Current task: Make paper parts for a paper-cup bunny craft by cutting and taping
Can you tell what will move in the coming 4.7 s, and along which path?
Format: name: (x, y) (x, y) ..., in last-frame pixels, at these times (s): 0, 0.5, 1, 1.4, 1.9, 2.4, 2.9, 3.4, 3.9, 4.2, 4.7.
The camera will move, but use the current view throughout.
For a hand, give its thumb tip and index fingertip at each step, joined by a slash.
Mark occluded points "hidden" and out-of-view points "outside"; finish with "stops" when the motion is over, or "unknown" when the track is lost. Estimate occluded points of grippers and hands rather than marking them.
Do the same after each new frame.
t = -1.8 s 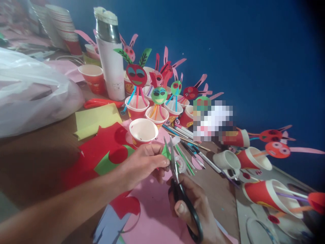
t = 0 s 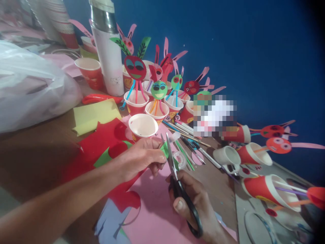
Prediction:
small green paper piece: (165, 149) (164, 149) (167, 145) (164, 147) (164, 154) (164, 158) (165, 160) (170, 158) (169, 153) stops
left hand: (166, 160)/(164, 164) (166, 160)/(165, 164) (168, 157)/(168, 162) (166, 159)/(165, 164) (163, 164)/(156, 173) (162, 168)/(154, 178) (163, 168)/(154, 176) (173, 158)/(166, 166) (173, 160)/(166, 167) stops
right hand: (174, 202)/(169, 185) (174, 202)/(169, 185) (178, 201)/(170, 184) (176, 207)/(170, 186) (177, 209)/(168, 189) (176, 211)/(168, 190) (175, 209)/(168, 189) (179, 207)/(173, 187) (178, 206)/(172, 186) stops

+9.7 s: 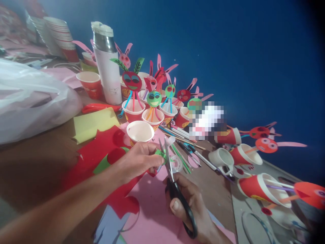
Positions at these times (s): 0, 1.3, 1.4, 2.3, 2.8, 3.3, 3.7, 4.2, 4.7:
left hand: (164, 161)/(161, 166) (162, 161)/(158, 167) (161, 162)/(158, 167) (162, 163)/(158, 167) (163, 164)/(159, 167) (163, 164)/(159, 168) (164, 161)/(159, 166) (170, 158)/(164, 165) (165, 159)/(161, 165)

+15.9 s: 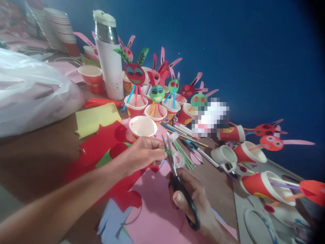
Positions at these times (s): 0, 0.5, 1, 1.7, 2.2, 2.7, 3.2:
right hand: (173, 194)/(172, 184) (171, 199)/(172, 186) (172, 194)/(172, 183) (169, 199)/(170, 185) (172, 197)/(170, 186) (170, 202)/(171, 186) (173, 201)/(172, 187)

